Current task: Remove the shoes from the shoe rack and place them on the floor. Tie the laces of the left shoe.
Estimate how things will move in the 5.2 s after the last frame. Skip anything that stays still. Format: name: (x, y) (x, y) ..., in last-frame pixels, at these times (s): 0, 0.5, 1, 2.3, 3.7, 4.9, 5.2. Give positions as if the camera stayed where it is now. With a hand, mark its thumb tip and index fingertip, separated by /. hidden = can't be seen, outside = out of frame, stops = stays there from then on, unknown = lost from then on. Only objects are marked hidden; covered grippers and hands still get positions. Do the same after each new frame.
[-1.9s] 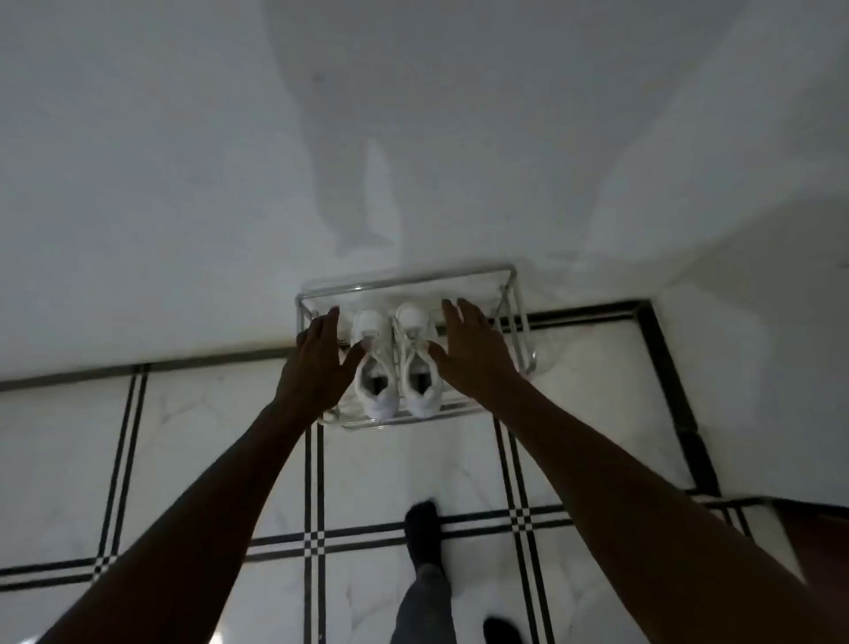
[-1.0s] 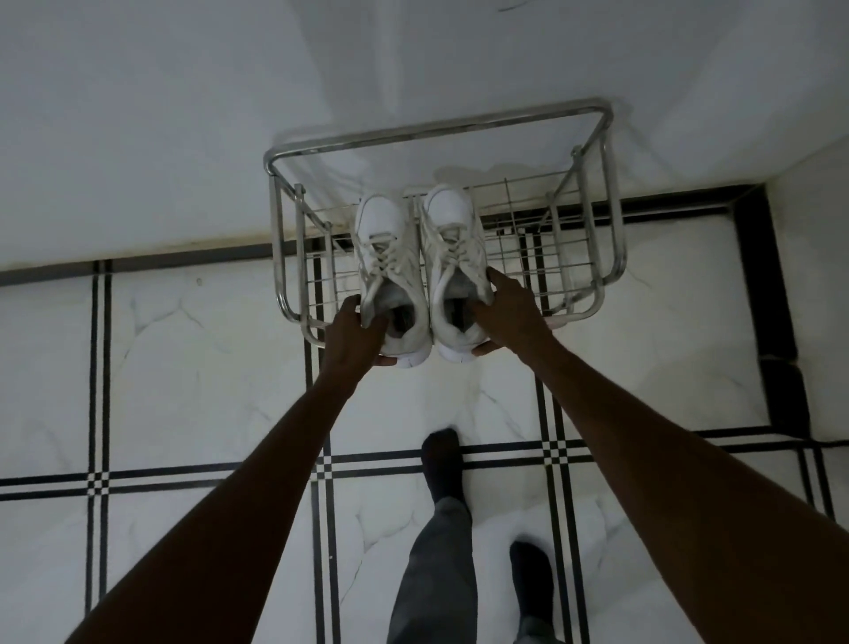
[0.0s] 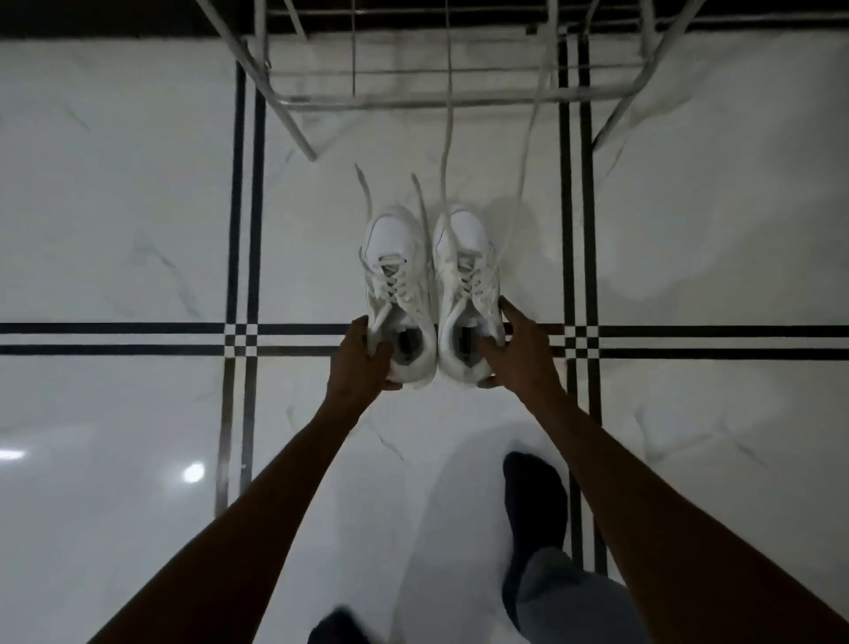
white lace-up sneaker: (399, 297) (413, 353) (414, 371) (399, 367) (391, 393) (394, 387) (398, 377)
white lace-up sneaker: (468, 295) (456, 351) (454, 360) stops
left hand: (386, 344)/(377, 323) (411, 368)/(397, 357) (401, 359)/(400, 360) (378, 345)/(373, 355) (362, 342)/(386, 355) (316, 328)/(327, 352) (305, 346)/(309, 361)
right hand: (480, 336)/(487, 297) (461, 364)/(475, 346) (421, 359)/(426, 365) (408, 345)/(408, 343) (371, 362)/(385, 375) (412, 329)/(403, 338) (447, 327)/(435, 336)

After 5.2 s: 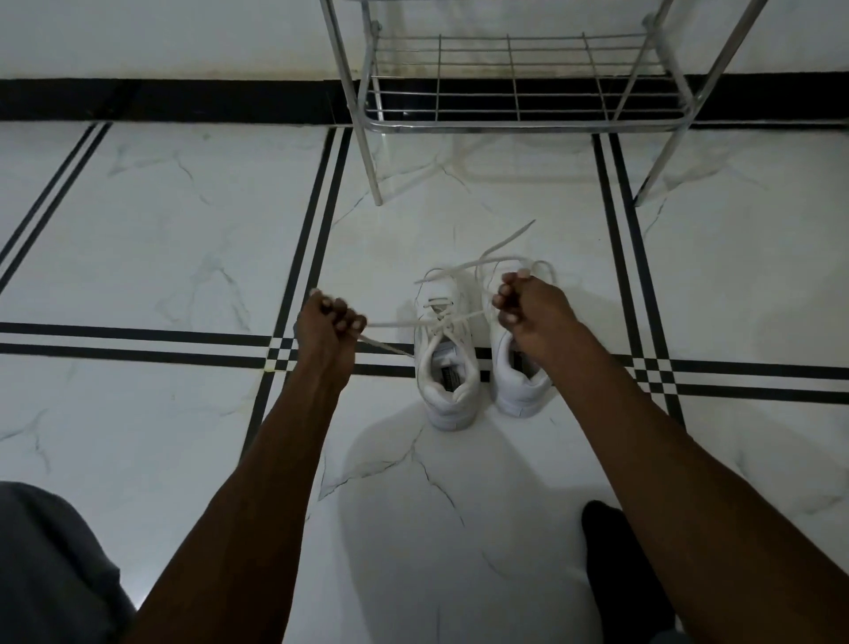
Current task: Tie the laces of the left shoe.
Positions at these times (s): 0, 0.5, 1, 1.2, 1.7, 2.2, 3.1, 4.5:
left hand: (323, 298)/(327, 307) (388, 321)/(357, 297) (411, 330)/(417, 332) (411, 329)/(408, 342) (400, 337)/(408, 341) (396, 328)/(398, 341) (389, 330)/(398, 351) (423, 310)/(406, 290)
right hand: (518, 281)/(505, 282) (485, 309)/(488, 256) (479, 321)/(462, 318) (471, 324)/(459, 329) (482, 328)/(480, 331) (485, 339)/(479, 342) (475, 339)/(476, 352) (422, 302)/(422, 302)

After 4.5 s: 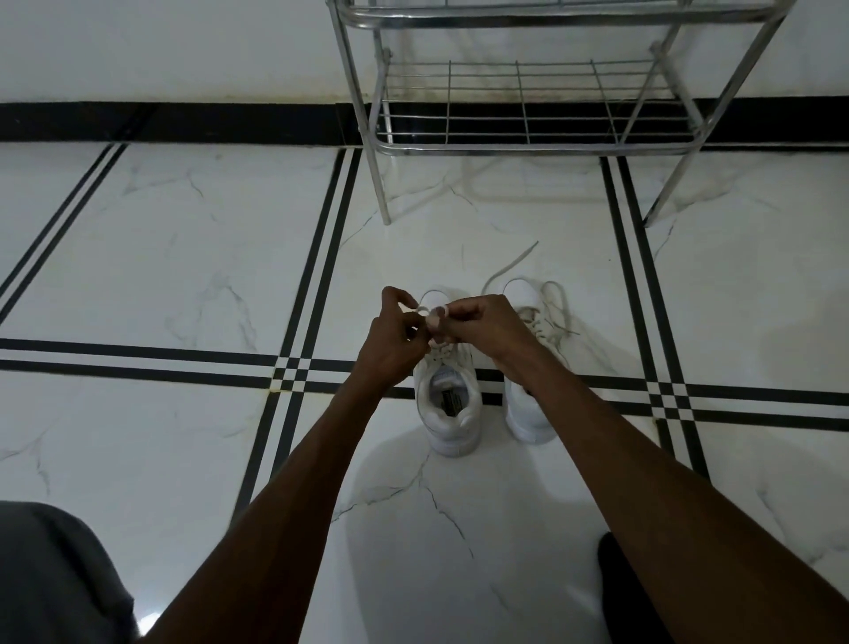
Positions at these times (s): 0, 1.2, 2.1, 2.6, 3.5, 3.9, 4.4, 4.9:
left hand: (432, 325)/(414, 305) (422, 319)/(425, 316) (380, 335)/(393, 338) (375, 339)/(387, 344) (422, 356)/(419, 352) (397, 354)/(409, 351) (390, 354)/(407, 360) (390, 358)/(405, 370)
right hand: (431, 318)/(431, 318) (442, 320)/(449, 314) (504, 335)/(501, 319) (500, 329)/(497, 325) (478, 351)/(471, 349) (473, 358)/(469, 355) (477, 359)/(475, 347) (476, 352)/(464, 354)

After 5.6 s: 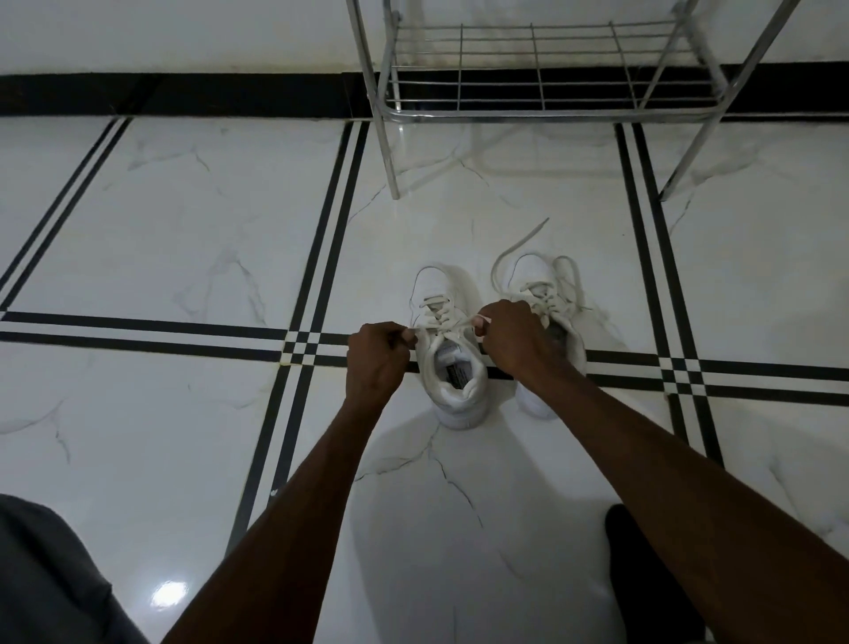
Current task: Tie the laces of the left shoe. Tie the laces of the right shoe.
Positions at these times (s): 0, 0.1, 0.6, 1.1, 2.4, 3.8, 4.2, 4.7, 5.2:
white lace-up sneaker: (447, 347) (443, 341) (403, 338) (467, 327) stops
white lace-up sneaker: (548, 333) (548, 333) (548, 333) (510, 335) (580, 341) (554, 341) (555, 358) (574, 341) (555, 348)
left hand: (399, 340)/(414, 341) (399, 327)/(412, 332) (359, 299)/(359, 304) (501, 319)/(489, 325) (537, 244)/(543, 264) (507, 303)/(501, 313) (518, 316)/(506, 333) (532, 237)/(539, 270) (531, 271)/(540, 302)
right hand: (489, 327)/(490, 343) (480, 323)/(487, 342) (433, 326)/(432, 328) (527, 318)/(531, 326) (520, 289)/(522, 309) (575, 303)/(570, 307) (562, 321)/(564, 325) (525, 285)/(520, 297) (544, 282)/(547, 275)

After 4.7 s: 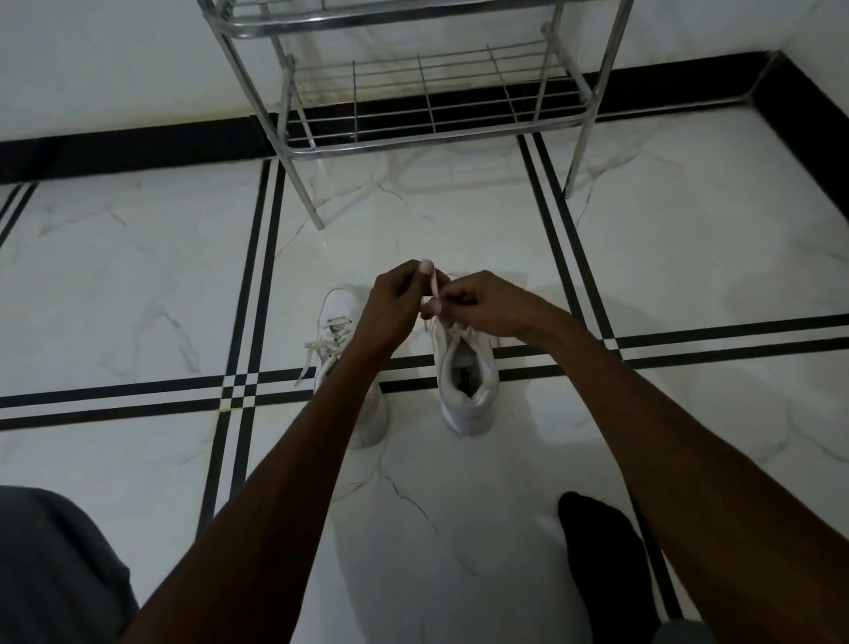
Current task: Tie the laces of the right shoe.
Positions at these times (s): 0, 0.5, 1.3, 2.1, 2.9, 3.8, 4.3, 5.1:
left hand: (430, 263)/(444, 291) (440, 293)/(456, 319) (334, 298)/(349, 305) (413, 333)/(424, 338) (402, 353)/(406, 357) (408, 305)/(419, 325) (416, 291)/(429, 309) (440, 312)/(433, 298)
right hand: (431, 307)/(430, 319) (453, 301)/(455, 293) (515, 305)/(510, 313) (486, 313)/(477, 317) (518, 352)/(499, 351) (484, 278)/(486, 298) (471, 274)/(459, 288) (448, 315)/(442, 306)

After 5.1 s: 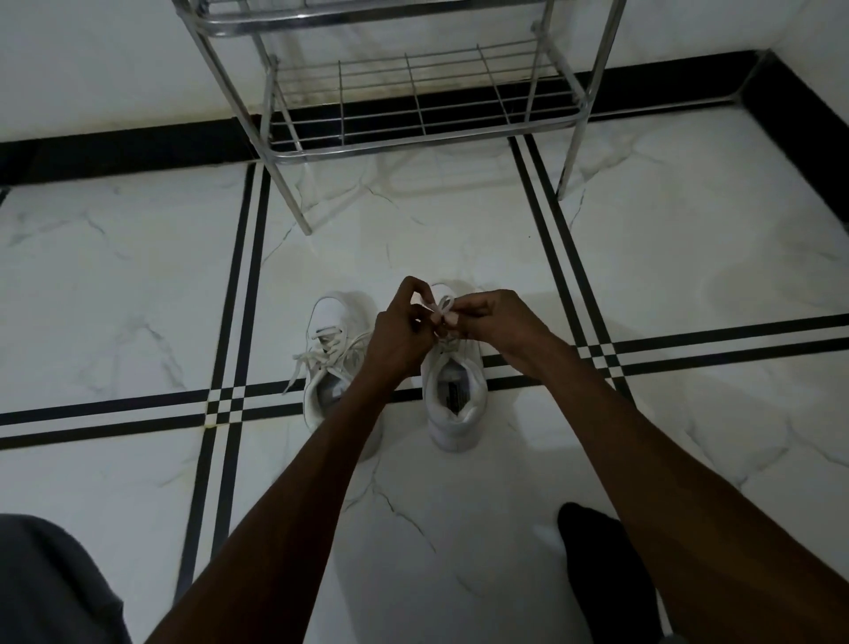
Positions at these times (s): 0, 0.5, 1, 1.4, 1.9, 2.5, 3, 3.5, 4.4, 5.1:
left hand: (438, 317)/(431, 303) (428, 324)/(413, 288) (434, 324)/(441, 298) (379, 351)/(392, 345) (372, 367)/(383, 362) (427, 347)/(426, 332) (425, 356)/(429, 351) (419, 354)/(426, 350) (390, 367)/(409, 362) (409, 369)/(419, 367)
right hand: (446, 320)/(440, 311) (445, 320)/(442, 314) (449, 313)/(451, 307) (495, 336)/(502, 335) (501, 361)/(509, 364) (470, 362)/(474, 333) (446, 391)/(460, 340) (479, 361)/(464, 335) (495, 347)/(477, 347) (481, 347)/(485, 354)

